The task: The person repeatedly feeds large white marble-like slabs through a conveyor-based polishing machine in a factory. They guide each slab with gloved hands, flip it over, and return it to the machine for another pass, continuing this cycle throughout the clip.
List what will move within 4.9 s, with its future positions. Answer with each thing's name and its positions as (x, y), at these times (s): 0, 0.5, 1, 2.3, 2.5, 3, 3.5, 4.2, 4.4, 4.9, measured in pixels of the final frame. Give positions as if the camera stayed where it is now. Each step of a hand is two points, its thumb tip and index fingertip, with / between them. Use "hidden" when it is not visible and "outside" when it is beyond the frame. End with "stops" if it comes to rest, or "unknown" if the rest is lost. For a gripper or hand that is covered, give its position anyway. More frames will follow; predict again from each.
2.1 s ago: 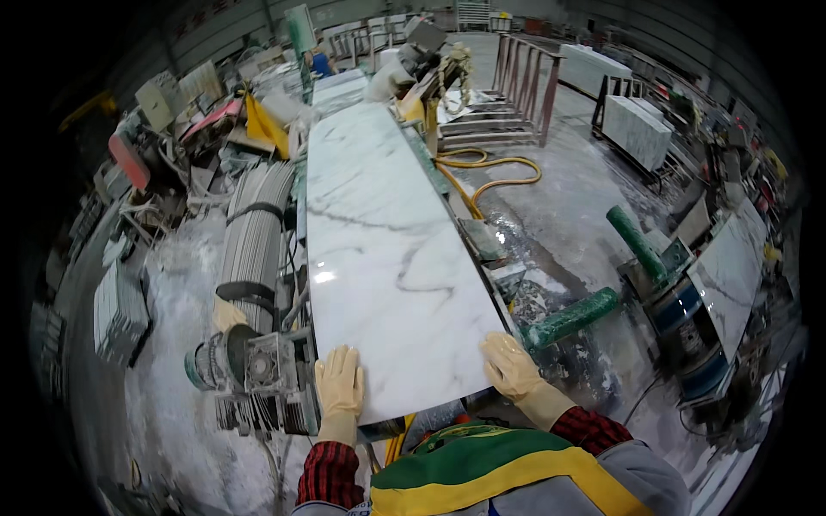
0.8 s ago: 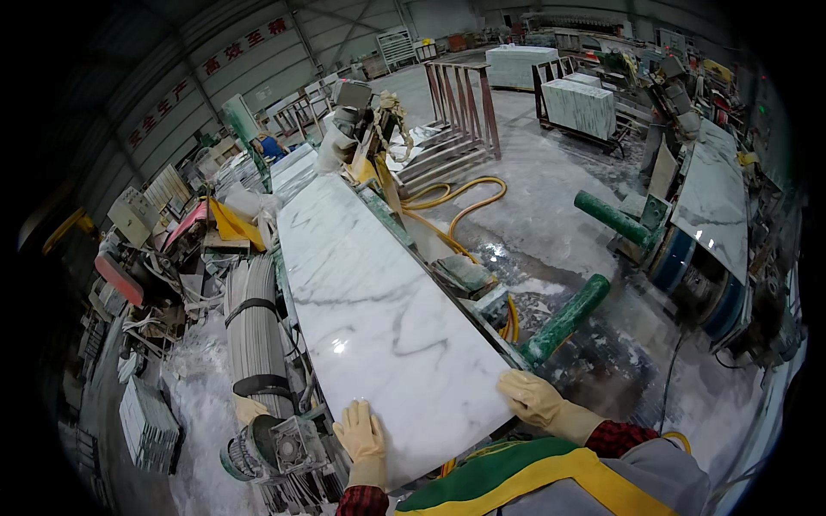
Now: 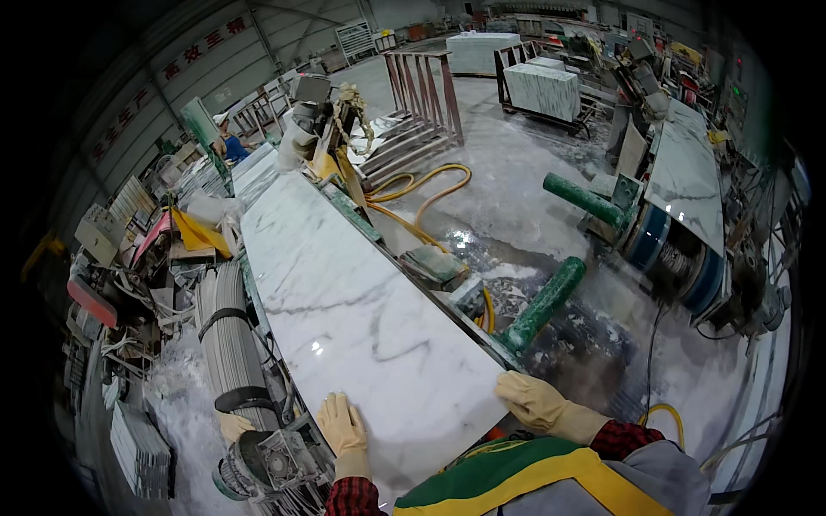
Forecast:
white marble slab with V-shaped grey vein: (381, 368) (392, 381) (400, 382) (417, 391) (410, 393) (423, 407) (425, 400) (437, 404) (433, 407) (529, 340)
left hand: (353, 410)/(341, 395) (353, 413)/(339, 398) (350, 417)/(337, 402) (367, 419)/(352, 404) (380, 424)/(365, 407) (395, 454)/(382, 437) (430, 476)/(425, 455) (358, 361)/(340, 356) (348, 366)/(326, 358) (393, 333)/(374, 351)
right hand: (510, 402)/(506, 397) (525, 415)/(516, 408) (526, 418)/(519, 413) (464, 448)/(464, 456) (476, 439)/(471, 448) (482, 449)/(478, 454) (492, 458)/(488, 463) (498, 453)/(490, 450) (490, 450)/(485, 444) (607, 376)/(599, 366)

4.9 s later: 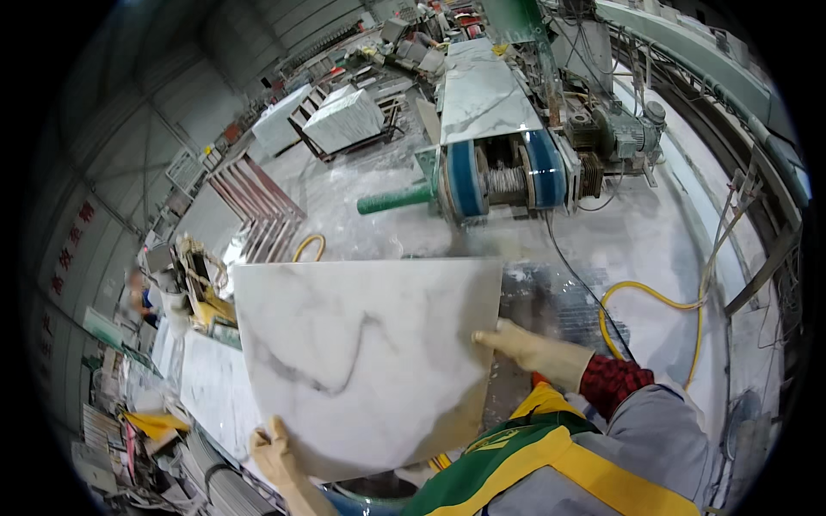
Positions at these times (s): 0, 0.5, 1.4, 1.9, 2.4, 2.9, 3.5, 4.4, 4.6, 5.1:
white marble slab with V-shaped grey vein: (370, 361) (468, 254) (496, 185) (495, 181) (497, 174) (497, 176) (496, 163) stops
left hand: (275, 418)/(277, 437) (385, 306)/(393, 317) (438, 208)/(437, 223) (437, 207)/(441, 222) (439, 195)/(440, 211) (437, 205)/(437, 220) (458, 186)/(443, 175) (476, 171)/(469, 158) stops
right hand: (471, 337)/(465, 332) (518, 196)/(520, 201) (572, 203)/(567, 210) (567, 206)/(571, 216) (566, 201)/(570, 211) (561, 199)/(564, 212) (562, 192)/(575, 189) (512, 148)/(517, 131) stops

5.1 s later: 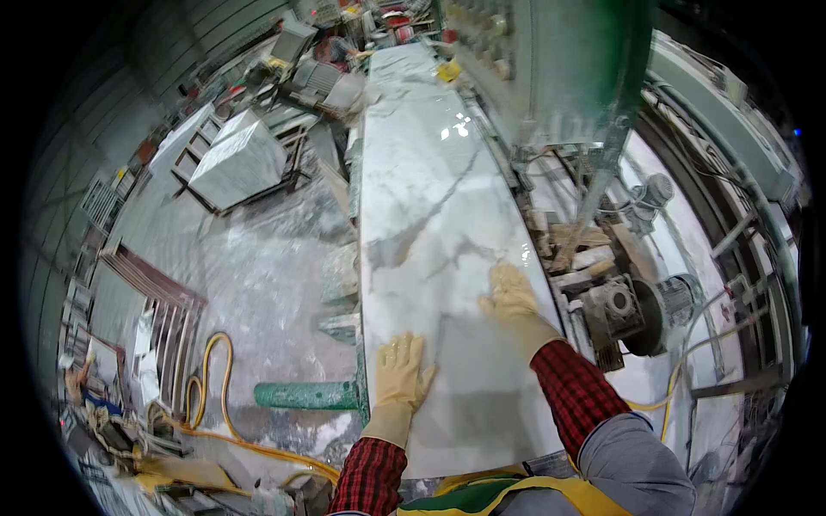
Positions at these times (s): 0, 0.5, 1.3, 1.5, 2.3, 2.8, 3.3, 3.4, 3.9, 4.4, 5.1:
white marble slab with V-shaped grey vein: (458, 355) (469, 365) (471, 364) (472, 362) (469, 362) (462, 359) (446, 350) (443, 352) (441, 366) stops
left hand: (430, 367)/(416, 336) (443, 384)/(429, 352) (433, 438)/(446, 415) (431, 437)/(445, 414) (428, 425)/(442, 406) (397, 451)/(389, 420) (363, 495)/(338, 475) (365, 501)/(340, 481) (391, 505)/(367, 491) outside outside
right hand: (480, 301)/(492, 272) (525, 454)/(524, 423) (516, 415)/(510, 394) (515, 414)/(509, 393) (513, 406)/(508, 384) (463, 440)/(457, 412) (391, 435)/(376, 418) (390, 437)/(374, 421) (496, 396)/(481, 380) (579, 390)/(571, 374) outside

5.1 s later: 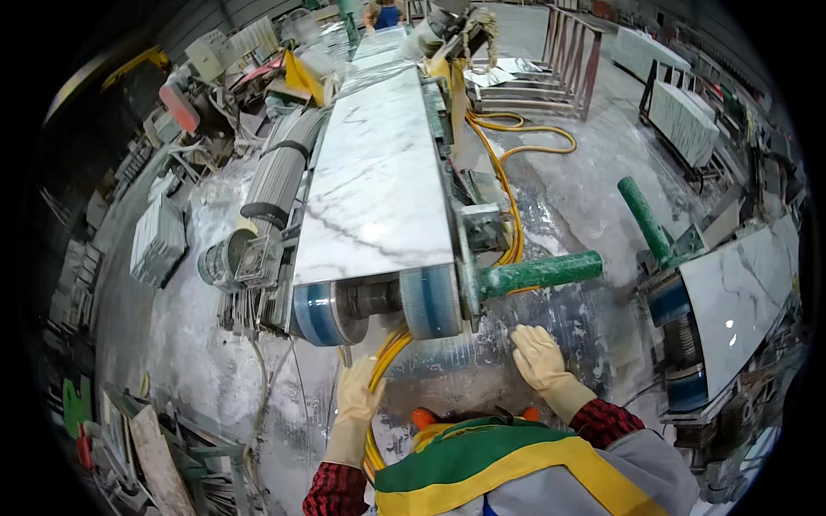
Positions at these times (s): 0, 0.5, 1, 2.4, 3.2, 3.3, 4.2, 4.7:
white marble slab with long dark diagonal vein: (377, 219) (377, 219) (377, 223) (377, 234) (380, 232) (378, 234) (378, 237) (380, 240)
left hand: (385, 379)/(377, 357) (330, 348)/(321, 328) (327, 290)/(320, 268) (334, 271)/(325, 253) (340, 256)/(337, 237) stops
right hand: (520, 352)/(518, 336) (437, 275)/(439, 251) (418, 247)/(418, 220) (429, 247)/(437, 226) (436, 287)/(444, 267) (435, 287)/(442, 266) (438, 293)/(444, 271) (439, 298)/(446, 276)

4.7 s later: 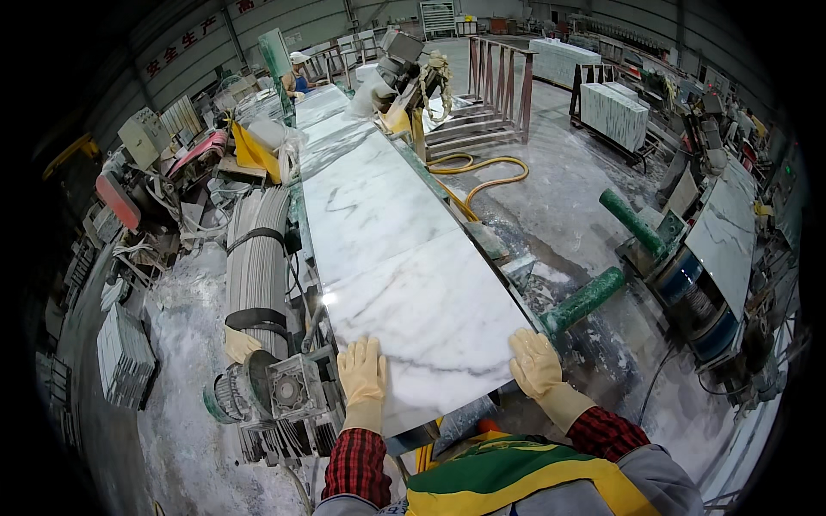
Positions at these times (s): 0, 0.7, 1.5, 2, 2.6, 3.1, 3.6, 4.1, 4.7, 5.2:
white marble slab with long dark diagonal vein: (423, 325) (426, 329) (429, 333) (431, 336) (433, 339) (432, 352) (433, 350) (440, 351) (441, 355) (433, 354)
left hand: (384, 360)/(374, 341) (384, 364)/(375, 345) (385, 371)/(376, 351) (387, 374)/(377, 355) (389, 378)/(379, 359) (403, 434)/(392, 411) (395, 389)/(384, 366) (387, 350)/(375, 329) (385, 349)/(375, 326) (336, 286)/(334, 288)
right hand: (513, 362)/(513, 339) (517, 368)/(516, 345) (521, 375)/(521, 354) (526, 376)/(525, 359) (528, 384)/(528, 362) (530, 389)/(530, 365) (536, 394)/(534, 373) (552, 408)/(555, 406) (504, 414)/(514, 432) (486, 406)/(484, 416)

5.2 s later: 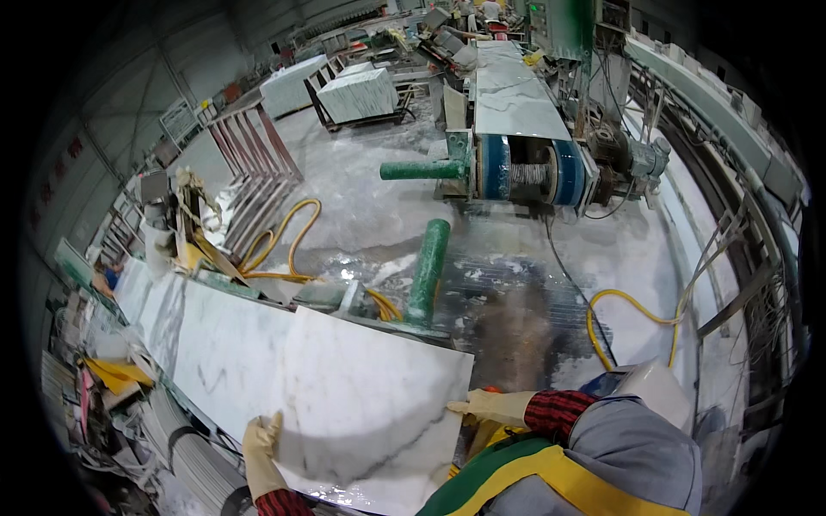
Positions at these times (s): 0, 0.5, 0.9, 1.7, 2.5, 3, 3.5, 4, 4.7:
white marble slab with long dark diagonal vein: (372, 406) (387, 373) (459, 232) (546, 208) (547, 182) (543, 184) (543, 178) stops
left hand: (261, 419)/(262, 420) (291, 434)/(290, 452) (368, 317)/(377, 332) (481, 208)/(474, 220) (494, 187)/(484, 194) (487, 180)/(481, 194) (491, 173)/(486, 187) stops
right hand: (447, 407)/(457, 412) (483, 362)/(478, 356) (533, 201)/(528, 192) (591, 192)/(596, 197) (601, 201)/(608, 220) (601, 211)/(609, 226) (600, 203)/(605, 217) stops

